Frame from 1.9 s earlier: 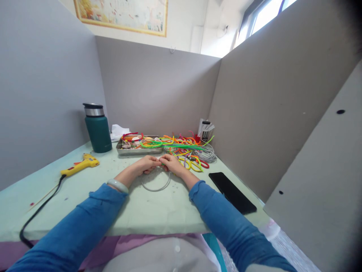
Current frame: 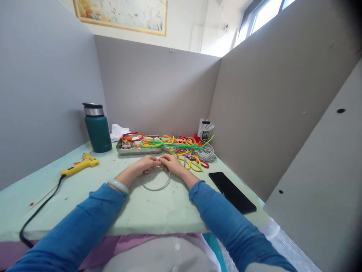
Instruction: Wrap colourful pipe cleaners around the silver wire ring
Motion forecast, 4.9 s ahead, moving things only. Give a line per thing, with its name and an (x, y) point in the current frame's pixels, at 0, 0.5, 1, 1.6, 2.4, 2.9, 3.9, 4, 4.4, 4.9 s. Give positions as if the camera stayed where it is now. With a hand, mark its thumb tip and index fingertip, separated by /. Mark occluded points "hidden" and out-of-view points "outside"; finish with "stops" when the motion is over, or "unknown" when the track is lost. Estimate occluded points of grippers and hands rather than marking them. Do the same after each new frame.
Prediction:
green pipe cleaner: hidden hidden hidden hidden hidden hidden hidden hidden (167, 158) (176, 143)
right hand: (160, 159)/(160, 162) (160, 159)/(160, 163) (160, 159)/(160, 162) (160, 159)/(160, 162) (160, 159)/(159, 161) (161, 160)/(160, 163) (162, 160)/(158, 161) (162, 158)/(158, 161) (172, 149)/(170, 146) (175, 145)/(173, 141)

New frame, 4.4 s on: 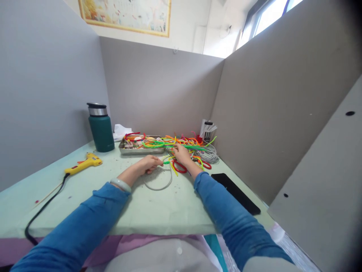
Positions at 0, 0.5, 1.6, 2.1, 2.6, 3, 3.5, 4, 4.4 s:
green pipe cleaner: (170, 159) (178, 143) (180, 148) (178, 147) (170, 147) (172, 145) (171, 147) (169, 154) (171, 154)
right hand: (174, 149)/(173, 146) (178, 145)/(175, 142) (182, 145)/(180, 143) (179, 143)/(178, 142) (164, 158)/(165, 157) (166, 156)/(166, 155) (167, 156)/(166, 155) stops

